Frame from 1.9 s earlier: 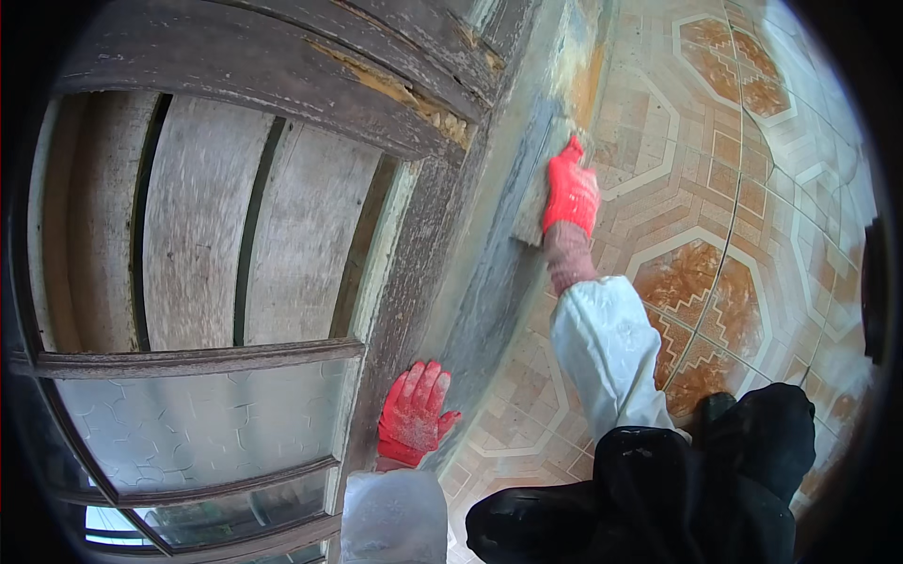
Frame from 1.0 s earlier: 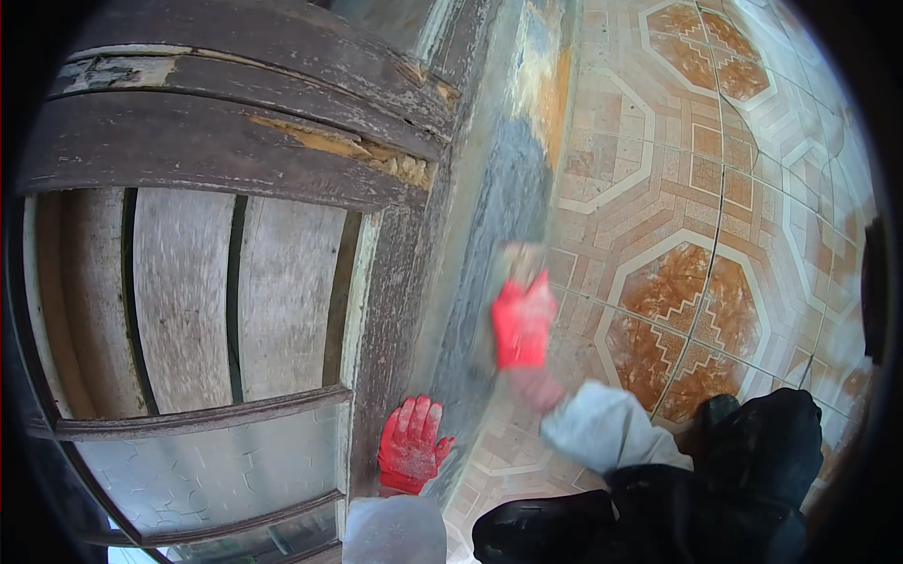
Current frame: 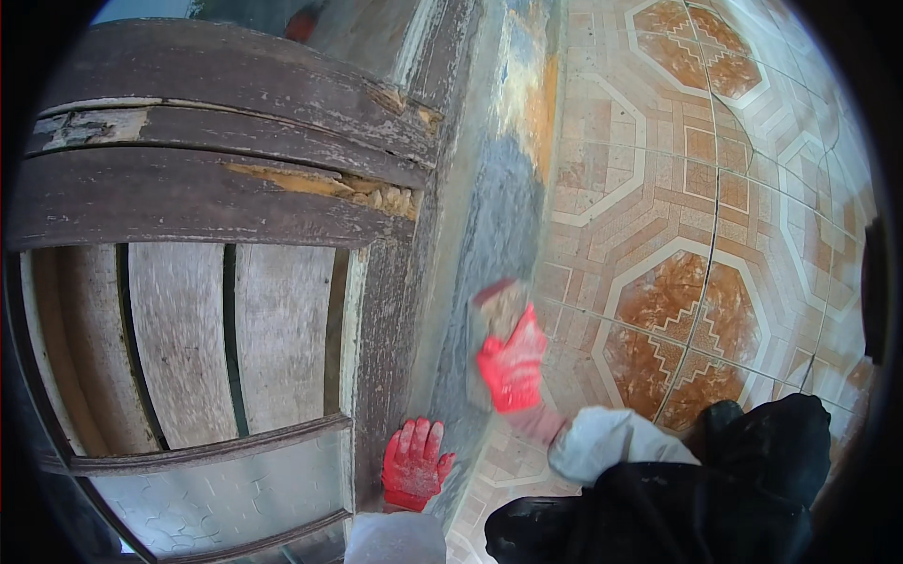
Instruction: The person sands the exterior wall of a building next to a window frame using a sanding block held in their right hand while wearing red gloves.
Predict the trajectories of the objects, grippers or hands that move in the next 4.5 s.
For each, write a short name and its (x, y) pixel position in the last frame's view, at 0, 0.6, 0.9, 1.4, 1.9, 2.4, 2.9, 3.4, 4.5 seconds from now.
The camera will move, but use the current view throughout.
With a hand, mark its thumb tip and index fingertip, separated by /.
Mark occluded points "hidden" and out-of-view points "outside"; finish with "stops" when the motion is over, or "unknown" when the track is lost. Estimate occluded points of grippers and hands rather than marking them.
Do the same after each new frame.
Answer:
sanding block: (497, 324) (521, 267) (524, 218) (533, 193) (502, 177) (503, 187) (462, 225) (477, 264) (478, 305)
left hand: (452, 456)/(436, 426) (458, 454)/(443, 425) (455, 449)/(442, 421) (460, 440)/(450, 409) (460, 448)/(448, 419) (464, 451)/(449, 422) (456, 456)/(441, 426) stops
right hand: (493, 319)/(521, 297) (512, 276)/(547, 256) (548, 173)/(563, 189) (547, 143)/(563, 171) (515, 132)/(541, 149) (503, 149)/(536, 153) (438, 247)/(499, 195) (460, 279)/(513, 229) (467, 323)/(515, 267)

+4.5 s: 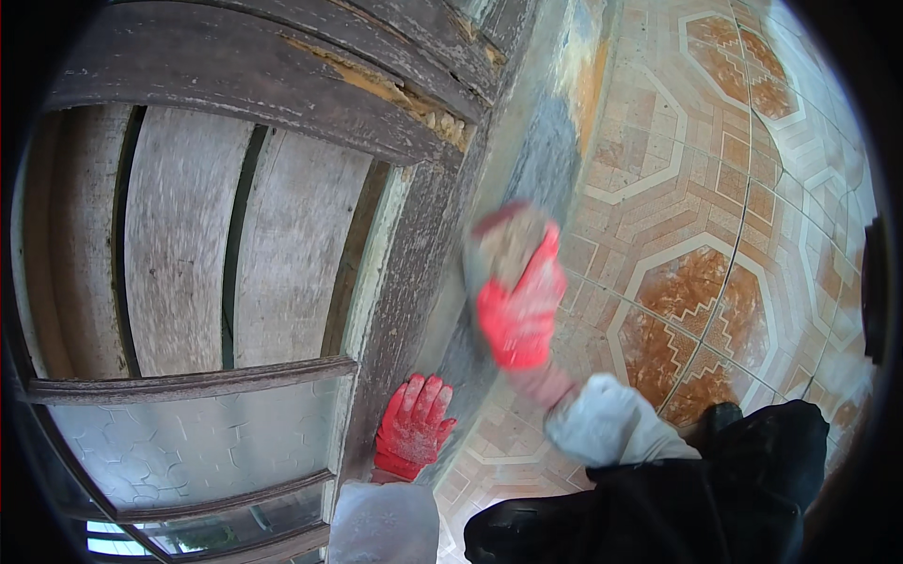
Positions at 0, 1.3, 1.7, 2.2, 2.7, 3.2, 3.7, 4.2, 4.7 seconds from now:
sanding block: (504, 259) (568, 187) (526, 289) (499, 317) (529, 279) (562, 211) (560, 150) (529, 136) (549, 137)
left hand: (453, 422)/(444, 388) (470, 405)/(467, 369) (464, 407)/(459, 372) (450, 409)/(442, 374) (463, 406)/(459, 370) (466, 404)/(462, 369) (463, 406)/(460, 372) (456, 409)/(451, 373) (468, 406)/(462, 372)
right hand: (490, 277)/(548, 226) (589, 156)/(609, 171) (517, 295)/(561, 272) (496, 306)/(541, 279) (538, 280)/(563, 264) (572, 197)/(607, 192) (569, 129)/(607, 133) (547, 101)/(585, 93) (554, 105)/(609, 104)

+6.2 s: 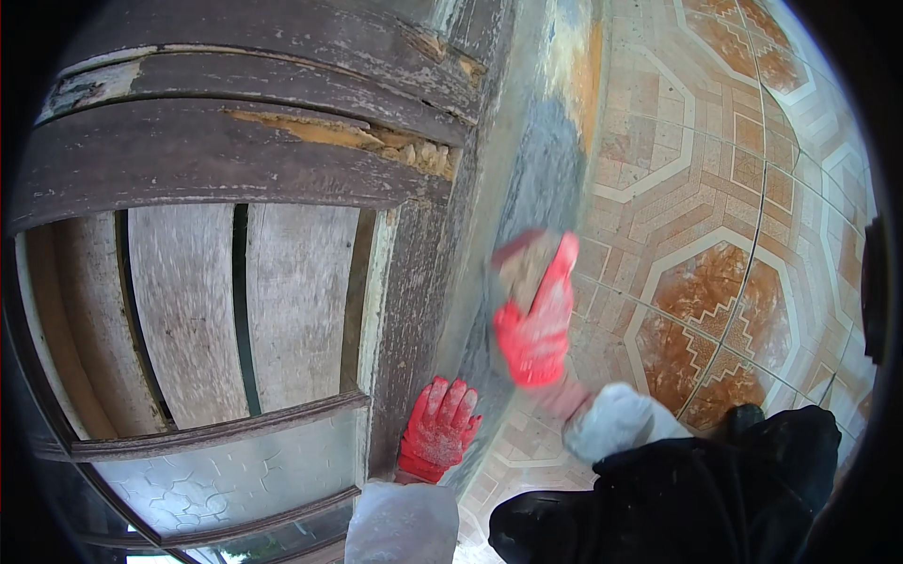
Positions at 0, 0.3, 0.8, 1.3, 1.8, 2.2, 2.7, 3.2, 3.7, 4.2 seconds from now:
sanding block: (519, 279) (539, 214) (586, 182) (546, 273) (475, 372) (428, 436) (452, 449) (465, 406) (501, 351) (509, 324)
left hand: (476, 422)/(469, 394) (470, 422)/(463, 393) (482, 418)/(478, 389) (473, 480)/(468, 451) (459, 500)/(447, 474) (460, 500)/(447, 471) (466, 486)/(454, 458) (468, 473)/(455, 440) (463, 470)/(451, 437) (460, 470)/(448, 439)
right hand: (522, 268)/(556, 225) (551, 174)/(586, 169) (610, 133)/(617, 153) (561, 225)/(576, 228) (467, 352)/(504, 320) (426, 438)/(445, 405) (462, 419)/(498, 377) (482, 388)/(498, 367) (510, 347)/(524, 333) (531, 279)/(551, 275)

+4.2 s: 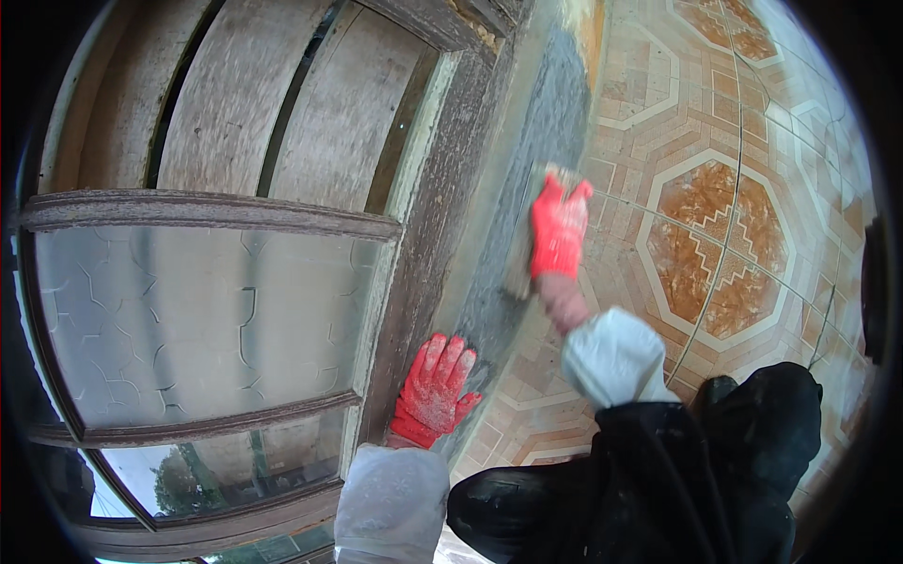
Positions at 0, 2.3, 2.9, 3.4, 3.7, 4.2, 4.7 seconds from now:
sanding block: (532, 230) (564, 184) (552, 190) (516, 184) (506, 239) (523, 268) (480, 288)
left hand: (475, 397)/(467, 351) (506, 389)/(497, 344) (487, 392)/(476, 350) (501, 384)/(480, 340) (501, 391)/(484, 337) (499, 418)/(482, 369) (498, 415)/(475, 367)
right hand: (556, 180)/(571, 186) (564, 126)/(601, 136) (538, 189)/(582, 170) (516, 153)/(554, 127) (510, 232)/(539, 191) (524, 257)/(565, 208) (478, 291)/(532, 205)

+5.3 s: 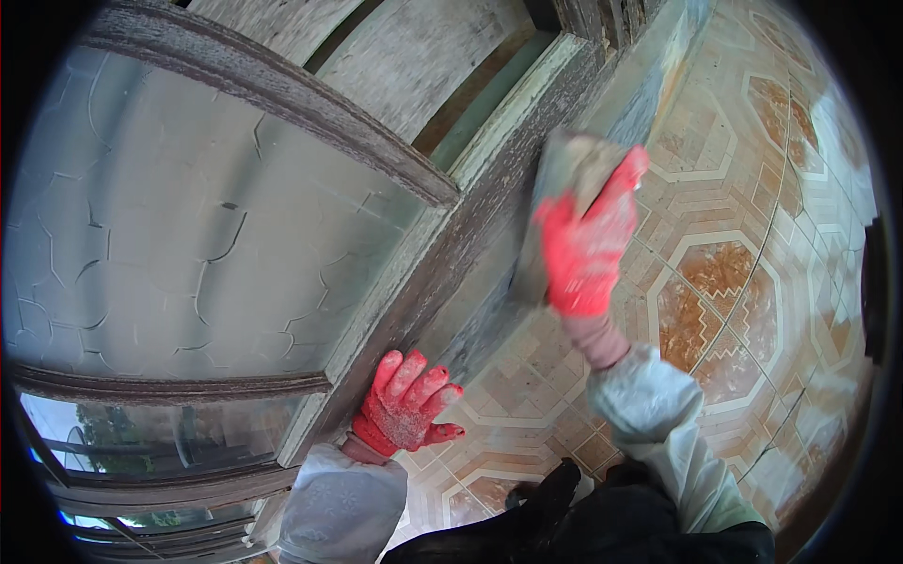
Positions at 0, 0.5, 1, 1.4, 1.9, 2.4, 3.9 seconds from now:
sanding block: (564, 195) (597, 157) (572, 157) (563, 214) (638, 117) (669, 90) (615, 181)
left hand: (463, 428)/(453, 381) (466, 429)/(453, 378) (464, 430)/(457, 372) (467, 423)/(455, 372) (466, 423)/(461, 372) (494, 407)/(502, 351) (479, 418)/(482, 365)
right hand: (540, 207)/(605, 169) (601, 138)/(639, 122) (563, 188)/(627, 128) (552, 212)/(619, 161) (654, 85)/(669, 97) (687, 49)/(696, 63) (615, 174)/(644, 164)

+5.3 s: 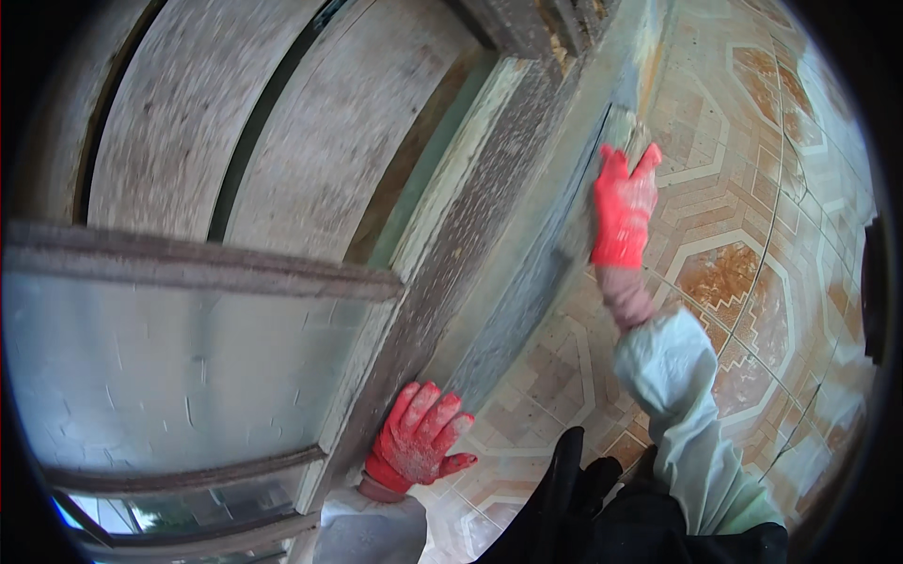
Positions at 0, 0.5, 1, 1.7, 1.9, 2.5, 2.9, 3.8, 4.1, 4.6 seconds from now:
sanding block: (604, 172) (572, 235) (571, 258) (558, 291) (491, 393) (507, 369) (553, 303) (603, 196) (585, 225) (611, 155)
left hand: (480, 461)/(462, 416) (447, 485)/(422, 449) (453, 470)/(428, 432) (459, 470)/(434, 430) (452, 464)/(433, 426) (453, 469)/(432, 431) (456, 467)/(433, 428) (450, 461)/(428, 428) (445, 459)/(421, 427) (442, 458)/(424, 425)
right hand: (599, 169)/(638, 153) (547, 249)/(613, 200) (565, 239)/(619, 205) (574, 264)/(596, 238) (508, 375)/(550, 333) (520, 351)/(562, 317) (563, 267)/(597, 240) (624, 160)/(640, 155) (583, 224)/(619, 201) (637, 146)/(646, 145)

